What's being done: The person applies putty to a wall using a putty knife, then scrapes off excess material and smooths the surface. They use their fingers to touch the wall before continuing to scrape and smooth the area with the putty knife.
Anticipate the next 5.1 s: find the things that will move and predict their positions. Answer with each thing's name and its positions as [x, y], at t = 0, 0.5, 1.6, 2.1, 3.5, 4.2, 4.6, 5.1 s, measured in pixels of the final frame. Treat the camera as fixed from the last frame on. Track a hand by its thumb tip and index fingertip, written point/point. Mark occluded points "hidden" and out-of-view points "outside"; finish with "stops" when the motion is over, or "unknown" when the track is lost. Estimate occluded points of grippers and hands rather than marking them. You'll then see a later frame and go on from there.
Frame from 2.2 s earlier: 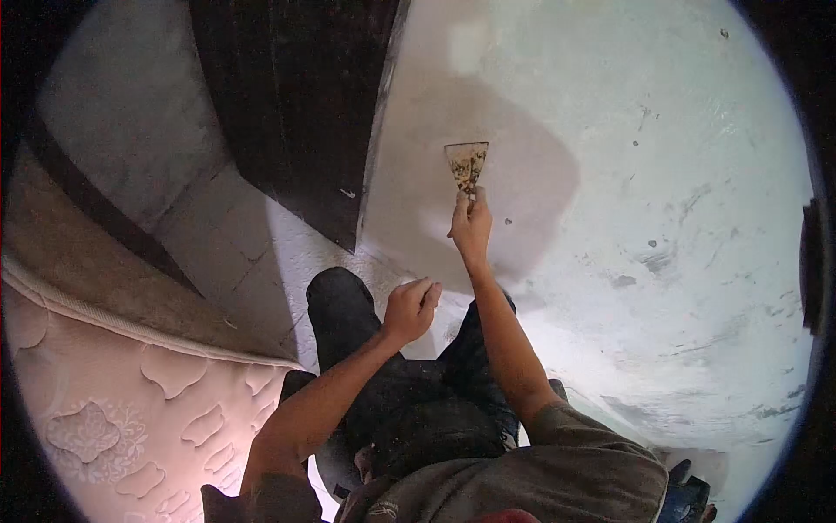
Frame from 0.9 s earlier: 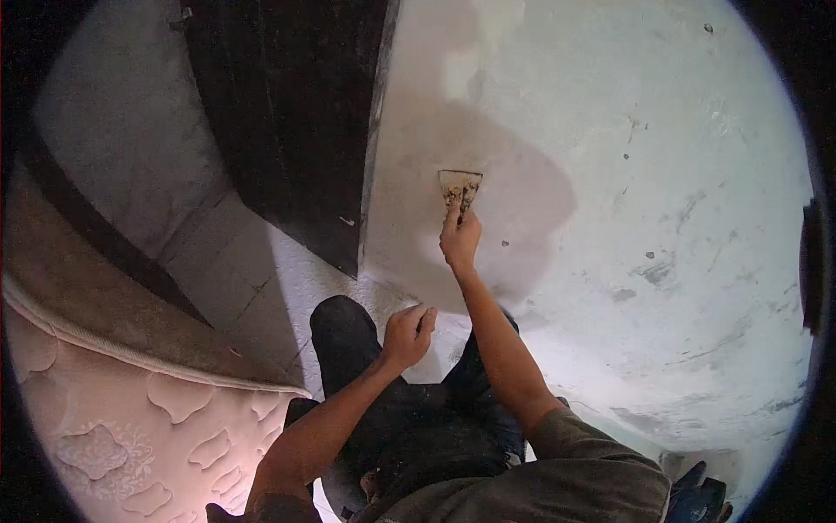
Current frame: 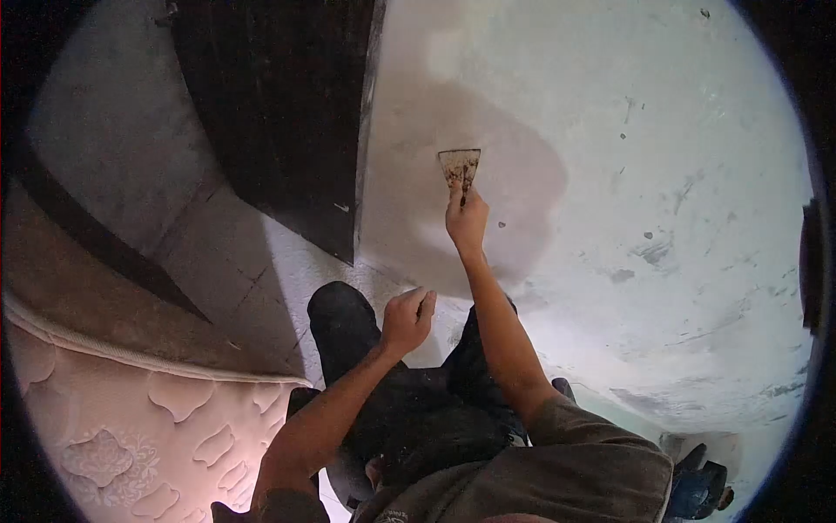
right hand: [457, 184]/[458, 191] [456, 182]/[458, 194] [450, 173]/[453, 188] [456, 180]/[460, 190] [461, 187]/[467, 177] [455, 177]/[459, 185] [459, 176]/[465, 185] [456, 173]/[461, 179]

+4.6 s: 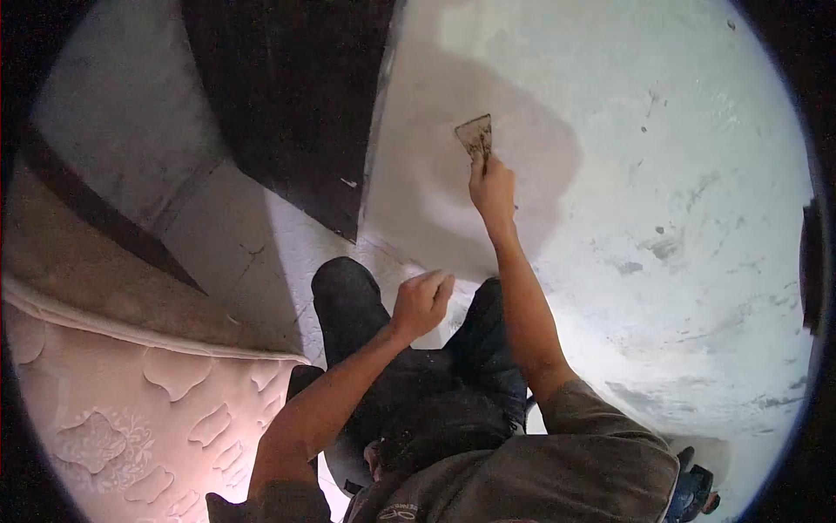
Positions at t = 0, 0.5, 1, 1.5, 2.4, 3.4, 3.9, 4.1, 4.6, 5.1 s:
metal putty knife: [477, 140] [479, 139] [473, 136] [472, 136] [472, 139] [478, 143] [482, 141] [482, 141] [461, 125] [488, 144]
right hand: [477, 156]/[481, 166] [475, 152]/[478, 159] [475, 150]/[478, 162] [472, 149]/[475, 159] [472, 151]/[474, 167] [477, 155]/[475, 167] [478, 153]/[477, 165] [480, 154]/[481, 169] [462, 142]/[467, 147] [482, 164]/[486, 164]

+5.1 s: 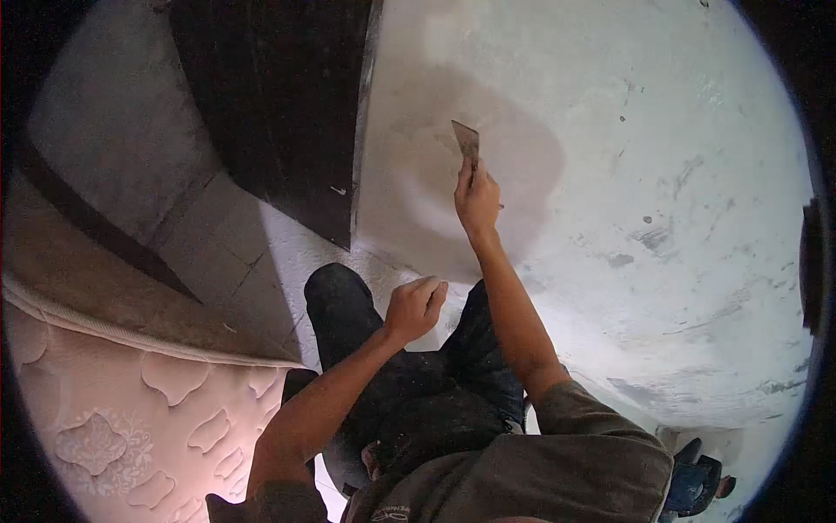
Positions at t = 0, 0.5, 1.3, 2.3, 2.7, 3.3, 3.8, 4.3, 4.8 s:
metal putty knife: [469, 145] [460, 145] [453, 145] [459, 145] [463, 139] [451, 142] [463, 139] [448, 147] [460, 142]

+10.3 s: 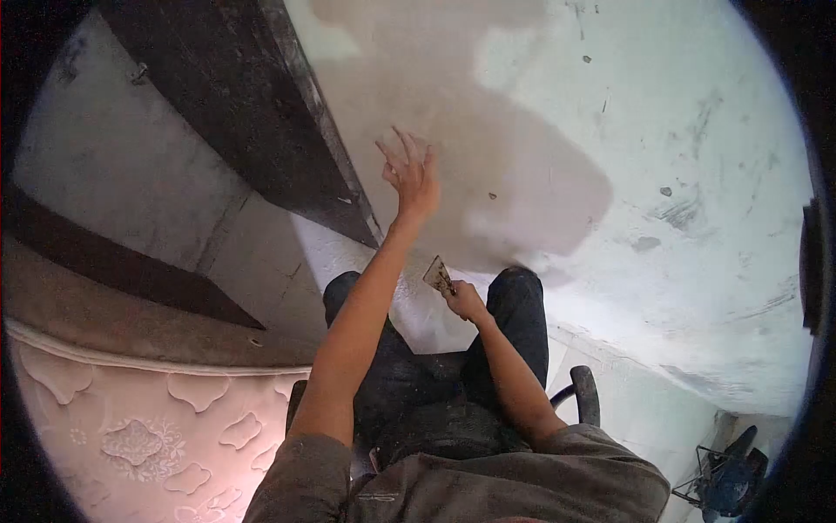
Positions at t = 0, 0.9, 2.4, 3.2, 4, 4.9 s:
metal putty knife: [440, 277] [435, 276] [435, 279] [446, 171] [413, 146] [418, 140]
left hand: [434, 151]/[398, 130] [430, 161]/[409, 131] [407, 181]/[397, 154] [402, 263]/[395, 257] stops
right hand: [443, 288]/[448, 293] [439, 289]/[446, 292] [443, 292]/[445, 296] [455, 208]/[461, 194] [429, 174]/[434, 167] [428, 175]/[434, 168]

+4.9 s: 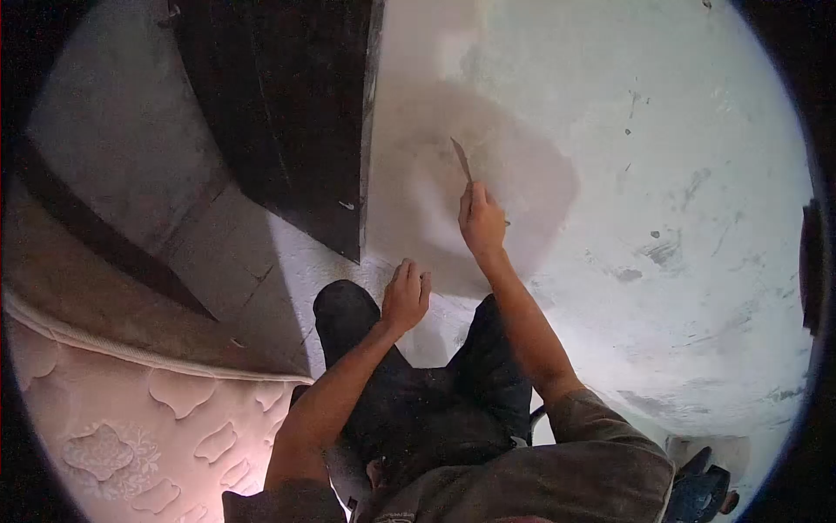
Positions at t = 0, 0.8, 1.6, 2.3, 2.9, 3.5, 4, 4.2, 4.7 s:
metal putty knife: [462, 161] [460, 161] [455, 157] [457, 157] [448, 160] [453, 163] [465, 156] [462, 157] [452, 192]
right hand: [465, 194]/[471, 189] [467, 191]/[472, 188] [462, 189]/[470, 184] [465, 189]/[471, 185] [465, 187]/[469, 183] [464, 192]/[470, 190] [467, 186]/[475, 183] [465, 187]/[473, 184] [459, 216]/[461, 216]

